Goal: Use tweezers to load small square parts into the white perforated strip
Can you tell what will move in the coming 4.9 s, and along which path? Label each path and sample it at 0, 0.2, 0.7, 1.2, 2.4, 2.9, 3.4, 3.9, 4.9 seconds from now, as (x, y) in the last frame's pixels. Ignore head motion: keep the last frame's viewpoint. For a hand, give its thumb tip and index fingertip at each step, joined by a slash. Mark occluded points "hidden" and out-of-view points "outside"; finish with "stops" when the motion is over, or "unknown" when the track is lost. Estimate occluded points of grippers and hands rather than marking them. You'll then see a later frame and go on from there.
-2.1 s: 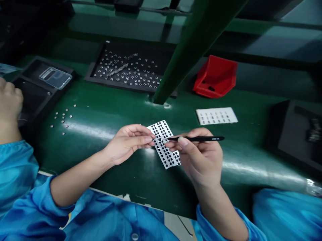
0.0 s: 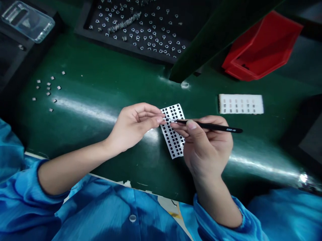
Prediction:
black tweezers: (208, 126) (212, 127) (211, 128) (209, 127) (199, 126) (199, 126) (202, 128) (202, 129) (203, 125)
small square part: (165, 120) (164, 122) (167, 123) (165, 122) (160, 125) (160, 125) (160, 126) (160, 126) (164, 123)
left hand: (168, 117)/(163, 115) (167, 119)/(163, 117) (168, 124)/(165, 121) (167, 120)/(163, 119) (163, 113)/(165, 118) (163, 113)/(165, 118) (165, 112)/(166, 116) (165, 112)/(165, 117) (165, 118)/(168, 117)
right hand: (188, 120)/(199, 121) (190, 120)/(205, 121) (190, 121)/(203, 122) (187, 122)/(200, 122) (179, 125)/(188, 122) (179, 126)/(189, 124) (177, 126)/(190, 124) (177, 127)/(190, 125) (184, 123)/(194, 121)

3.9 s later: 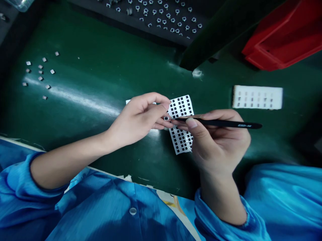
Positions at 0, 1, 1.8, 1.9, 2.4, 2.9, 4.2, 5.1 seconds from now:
black tweezers: (217, 123) (220, 119) (224, 120) (225, 120) (226, 121) (224, 120) (212, 121) (212, 121)
small square part: (166, 118) (171, 116) (174, 118) (174, 118) (173, 119) (172, 116) (168, 114) (168, 114)
left hand: (173, 102)/(173, 109) (174, 110)/(177, 108) (170, 119)/(175, 122) (171, 120)/(176, 120) (172, 115)/(175, 113) (171, 114)/(176, 114) (167, 99)/(172, 105) (169, 102)/(173, 107)
right hand: (187, 120)/(202, 118) (196, 115)/(208, 114) (200, 116)/(213, 114) (203, 116)/(214, 114) (201, 118)/(213, 114) (197, 116)/(210, 114) (190, 115)/(203, 114) (189, 115)/(202, 115)

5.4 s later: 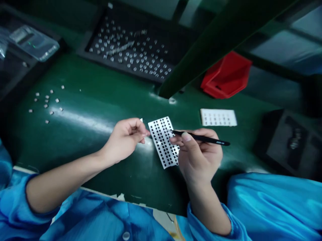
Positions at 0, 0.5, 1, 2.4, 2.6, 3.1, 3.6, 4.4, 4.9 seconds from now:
black tweezers: (200, 138) (205, 136) (207, 133) (222, 160) (214, 167) (209, 166) (209, 165) (193, 138) (173, 131)
left hand: (153, 134)/(147, 135) (145, 87)/(130, 86) unknown
right hand: (182, 133)/(192, 133) (190, 130)/(189, 130) (195, 126)/(193, 127) (203, 158)/(202, 154) (200, 166)/(200, 162) (196, 164)/(197, 161) (195, 165)/(197, 162) (173, 144)/(179, 137) (160, 135)/(165, 130)

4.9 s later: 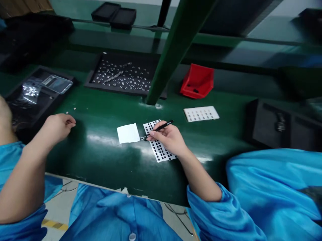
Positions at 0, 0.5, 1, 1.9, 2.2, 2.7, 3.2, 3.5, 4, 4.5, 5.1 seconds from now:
black tweezers: (159, 129) (168, 124) (171, 125) (178, 123) (177, 125) (171, 129) (167, 129) (165, 130) stops
small square part: hidden hidden hidden (141, 124) (143, 130) stops
left hand: (72, 125)/(75, 125) (78, 126)/(80, 127) (79, 129)/(81, 129) (143, 123)/(139, 120) (144, 128)/(141, 125) (147, 128)/(145, 128) (142, 122)/(144, 126) (141, 123)/(144, 124) (142, 125)/(145, 125) (142, 125)/(145, 125) (144, 128)/(144, 126)
right hand: (148, 132)/(154, 130) (156, 126)/(161, 124) (158, 126)/(162, 126) (164, 123)/(170, 123) (163, 125)/(170, 126) (158, 127)/(164, 128) (156, 128)/(163, 128) (155, 129)/(161, 128) stops

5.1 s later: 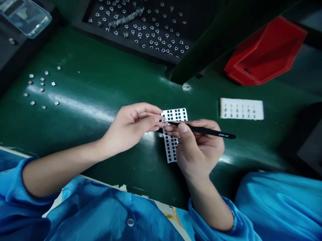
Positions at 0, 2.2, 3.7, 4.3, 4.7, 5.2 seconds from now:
black tweezers: (201, 130) (258, 129) (219, 161) (218, 161) (241, 159) (218, 148)
left hand: (166, 119)/(165, 115) outside (169, 181)/(178, 161) (169, 180)/(177, 161) (188, 165)/(188, 154) (178, 134)/(183, 135)
right hand: (180, 123)/(191, 124) (241, 116)/(233, 116) (201, 160)/(203, 154) (201, 162)/(203, 156) (227, 154)/(223, 148) (200, 139)/(202, 136)

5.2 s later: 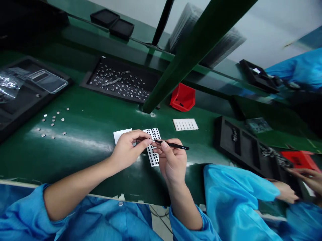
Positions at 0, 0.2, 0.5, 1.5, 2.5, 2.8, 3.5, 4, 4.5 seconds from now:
black tweezers: (172, 145) (172, 145) (178, 153) (166, 160) (176, 141) (178, 141) (190, 140) (174, 141) (170, 141)
left hand: (152, 140)/(154, 141) (149, 138)/(153, 139) (147, 137)/(150, 140) (145, 145)/(148, 143) (65, 133)/(66, 136) (74, 134)/(73, 137) (150, 138)/(150, 135) (150, 138)/(147, 138) (148, 138)/(147, 138)
right hand: (162, 141)/(165, 141) (161, 142)/(167, 143) (160, 149)/(166, 146) (155, 152)/(153, 152) (161, 138)/(165, 139) (163, 139)/(168, 139) (176, 137)/(182, 138) (162, 138)/(168, 139) (159, 138)/(165, 140)

